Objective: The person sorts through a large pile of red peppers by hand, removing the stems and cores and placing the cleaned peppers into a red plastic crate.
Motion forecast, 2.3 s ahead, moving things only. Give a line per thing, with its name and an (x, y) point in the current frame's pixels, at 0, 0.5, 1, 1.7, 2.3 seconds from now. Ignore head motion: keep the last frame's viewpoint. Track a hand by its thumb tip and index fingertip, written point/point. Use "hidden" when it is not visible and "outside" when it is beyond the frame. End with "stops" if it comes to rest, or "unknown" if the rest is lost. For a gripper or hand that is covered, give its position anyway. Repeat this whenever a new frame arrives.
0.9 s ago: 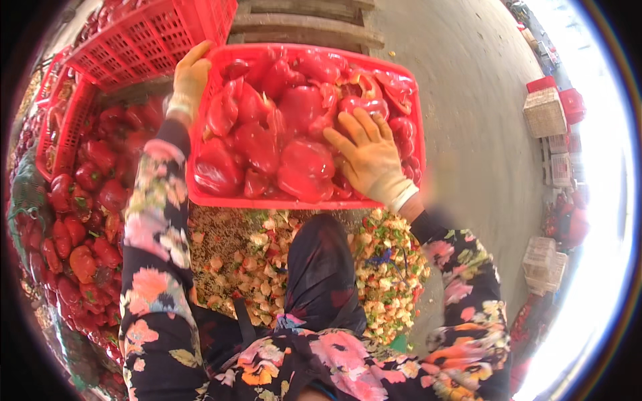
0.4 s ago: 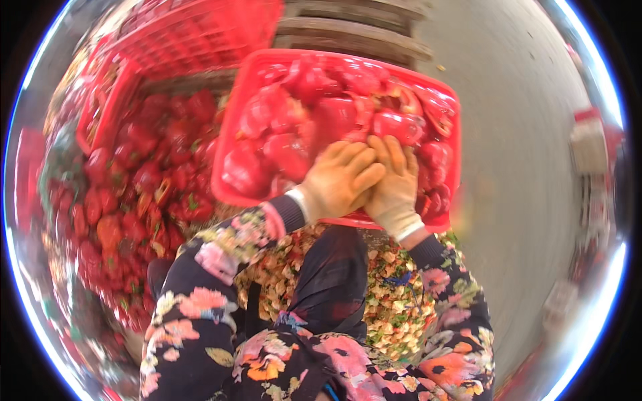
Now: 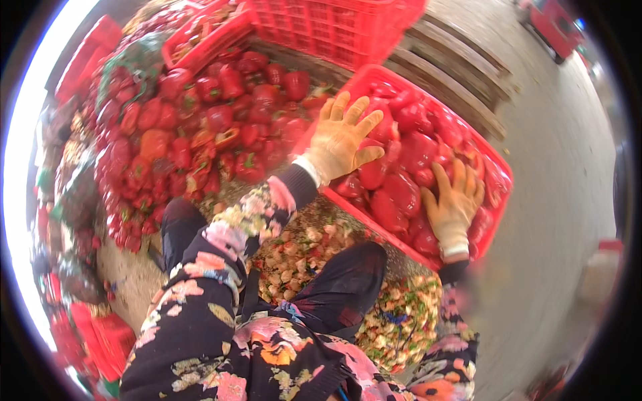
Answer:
large red bell pepper: hidden hidden (209, 145) (230, 136) (266, 176)
left hand: (376, 146)/(378, 113) (341, 132)/(346, 116) (206, 144)/(209, 135) (213, 142)/(226, 132) (259, 166)/(266, 158)
right hand: (428, 189)/(439, 166) (443, 191)/(451, 170) (460, 191)/(466, 168) (246, 152)/(249, 147) (258, 179)/(260, 165)

